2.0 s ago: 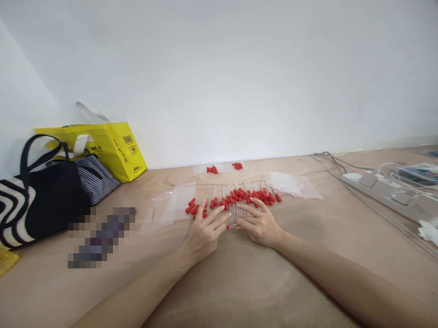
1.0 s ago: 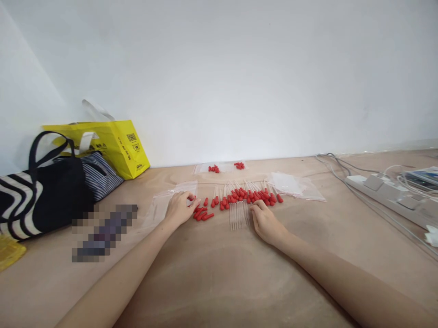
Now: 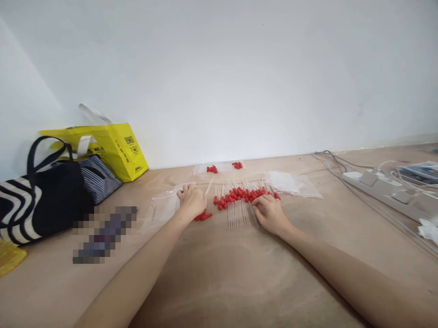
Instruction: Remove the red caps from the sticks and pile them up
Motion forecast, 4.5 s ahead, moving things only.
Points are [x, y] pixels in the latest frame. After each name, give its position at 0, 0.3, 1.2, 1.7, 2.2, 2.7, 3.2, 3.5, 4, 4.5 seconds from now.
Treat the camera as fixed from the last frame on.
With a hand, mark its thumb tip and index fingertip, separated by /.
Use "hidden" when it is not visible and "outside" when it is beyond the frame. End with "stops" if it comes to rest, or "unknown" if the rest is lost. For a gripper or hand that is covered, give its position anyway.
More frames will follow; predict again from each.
red cap: [210, 210] [212, 213] [227, 220] [226, 221] [226, 223] [204, 208] [194, 200] hidden hidden hidden
clear stick: [208, 190] [228, 204] [234, 218] [233, 220] [233, 222] [245, 205] [247, 211] hidden hidden hidden
red cap: [216, 200] [216, 200] [216, 200] [216, 200] [216, 200] [216, 200] [216, 200] [216, 200] [215, 205] [214, 210]
clear stick: [216, 190] [216, 190] [216, 190] [216, 190] [216, 190] [216, 190] [216, 190] [216, 190] [219, 194] [223, 198]
left hand: [205, 195]/[203, 200] [215, 211]/[214, 213] [227, 219]/[230, 218] [225, 219]/[230, 220] [221, 221]/[228, 224] [204, 207]/[207, 208] [202, 199]/[195, 202] [214, 197]/[210, 202] [218, 194]/[212, 201] [212, 210]/[210, 215]
right hand: [257, 207]/[253, 208] [245, 212]/[240, 201] [239, 216]/[231, 217] [238, 218]/[235, 221] [238, 219]/[236, 222] [251, 208]/[246, 204] [254, 208]/[248, 212] [246, 214]/[242, 212] [243, 230]/[247, 210] [246, 216]/[247, 202]

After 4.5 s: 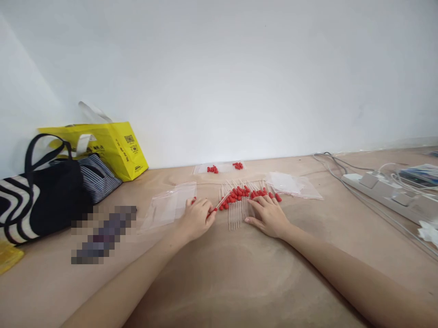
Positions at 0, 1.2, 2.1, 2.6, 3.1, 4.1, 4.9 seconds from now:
red cap: [215, 210] [231, 221] [231, 223] [231, 224] hidden hidden hidden
clear stick: [224, 199] [238, 220] [238, 223] [238, 224] [252, 213] hidden hidden
left hand: [213, 210]/[211, 216] [228, 221]/[234, 220] [225, 223]/[231, 226] [225, 225]/[230, 228] [215, 220]/[221, 221] [209, 196]/[203, 197] [219, 200]/[213, 207]
right hand: [247, 217]/[248, 202] [241, 218]/[234, 221] [240, 221]/[238, 224] [240, 221]/[238, 224] [250, 213]/[246, 212] [241, 212]/[237, 212] [256, 206]/[252, 204]

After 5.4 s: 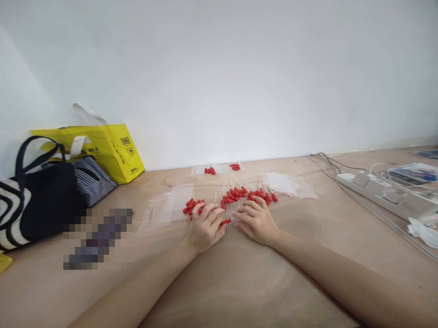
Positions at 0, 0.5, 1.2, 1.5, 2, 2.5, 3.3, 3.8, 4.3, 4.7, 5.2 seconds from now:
red cap: [227, 221] [230, 222] [230, 225] [229, 226] [198, 203] [207, 192] hidden hidden hidden hidden hidden
clear stick: [235, 219] [237, 221] [236, 225] [236, 226] [236, 211] [221, 215] hidden hidden hidden hidden hidden
red cap: hidden hidden hidden [213, 207] [213, 207] [213, 207] [217, 214] [219, 218] [221, 220] stops
clear stick: hidden hidden hidden [215, 196] [215, 196] [215, 196] [214, 193] [230, 216] [229, 219] stops
left hand: [225, 222]/[223, 224] [228, 223]/[233, 218] [223, 225]/[229, 229] [224, 226]/[228, 230] [206, 202]/[203, 199] [208, 194]/[207, 195] [214, 200]/[210, 206] [219, 218]/[216, 221] [220, 221]/[225, 217] [220, 220]/[227, 219] [217, 221]/[225, 225]
right hand: [237, 222]/[234, 216] [237, 220]/[234, 219] [239, 222]/[236, 225] [238, 223]/[236, 224] [240, 218]/[230, 214] [220, 221]/[218, 224] [243, 217]/[241, 219] [236, 220]/[232, 209] [232, 221]/[227, 217] [233, 219]/[229, 220] [236, 219]/[233, 221]

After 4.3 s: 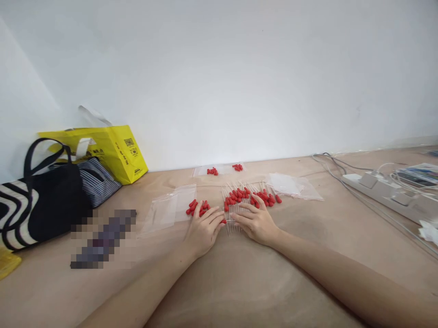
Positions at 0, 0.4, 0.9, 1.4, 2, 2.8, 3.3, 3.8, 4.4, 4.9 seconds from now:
red cap: [224, 221] [226, 221] [227, 222] [227, 225] [205, 209] hidden hidden hidden hidden hidden
clear stick: [233, 220] [234, 221] [234, 222] [234, 224] [248, 207] [250, 215] hidden hidden hidden hidden
red cap: hidden hidden hidden hidden [226, 208] [226, 208] [220, 205] [214, 202] [220, 221] [229, 223]
clear stick: hidden hidden hidden hidden hidden [224, 196] [224, 193] [215, 191] [229, 207] [237, 222]
left hand: [223, 222]/[228, 218] [223, 222]/[230, 221] [220, 222]/[228, 226] [221, 224]/[228, 228] [207, 208]/[209, 205] [222, 203]/[217, 205] [227, 201]/[223, 205] [217, 197]/[214, 206] [218, 220]/[215, 229] [229, 227]/[230, 221]
right hand: [235, 222]/[230, 218] [237, 220]/[233, 221] [239, 220]/[236, 223] [239, 221]/[235, 224] [253, 210]/[246, 205] [254, 212]/[249, 210] [249, 219]/[247, 211] [220, 235]/[224, 214] [238, 225]/[237, 211] [241, 220]/[236, 222]

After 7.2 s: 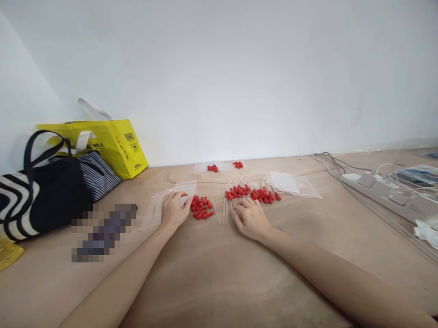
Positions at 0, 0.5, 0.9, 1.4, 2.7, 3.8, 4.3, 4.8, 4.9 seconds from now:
red cap: [227, 195] [228, 196] [222, 200] [227, 230] [230, 232] [195, 193] hidden hidden hidden
clear stick: hidden hidden [231, 191] [239, 229] [237, 232] [227, 210] [222, 210] hidden hidden
left hand: [192, 198]/[190, 199] [234, 196]/[226, 199] [220, 205]/[218, 206] [222, 231]/[223, 230] [225, 231]/[229, 236] [199, 196]/[197, 195] [215, 195]/[213, 196] [228, 189]/[222, 189] [223, 189]/[219, 192]
right hand: [235, 212]/[235, 213] [254, 213]/[252, 214] [254, 214]/[249, 203] [241, 232]/[236, 228] [243, 234]/[236, 235] [230, 206]/[226, 210] [224, 214]/[228, 218] [256, 213]/[258, 218] [256, 213]/[256, 215]

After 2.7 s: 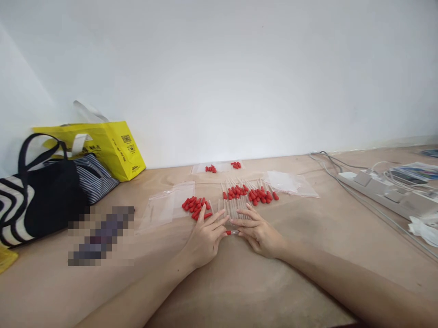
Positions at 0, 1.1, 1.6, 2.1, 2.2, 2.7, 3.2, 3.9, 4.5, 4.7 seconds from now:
red cap: [228, 232] [193, 194] hidden hidden hidden hidden hidden hidden hidden hidden
clear stick: [235, 232] [225, 211] [220, 211] hidden hidden hidden hidden hidden hidden hidden
red cap: hidden [225, 196] [225, 196] [220, 190] [219, 189] [226, 231] [227, 223] [228, 223] [227, 224] [225, 225]
clear stick: hidden hidden hidden hidden [221, 180] [235, 229] [233, 222] [234, 223] stops
left hand: [223, 232]/[227, 237] [197, 197]/[195, 197] [213, 196]/[211, 197] [226, 190]/[221, 190] [221, 190]/[217, 192] [225, 233]/[227, 235] [226, 224]/[232, 217] [223, 223]/[231, 224] [220, 224]/[229, 226] [218, 224]/[226, 227]
right hand: [241, 235]/[234, 236] [228, 206]/[224, 211] [222, 215]/[227, 219] [254, 213]/[256, 218] [254, 213]/[254, 215] [239, 229]/[234, 225] [237, 222]/[231, 220] [241, 222]/[235, 228] [242, 222]/[234, 227] [241, 222]/[236, 224]

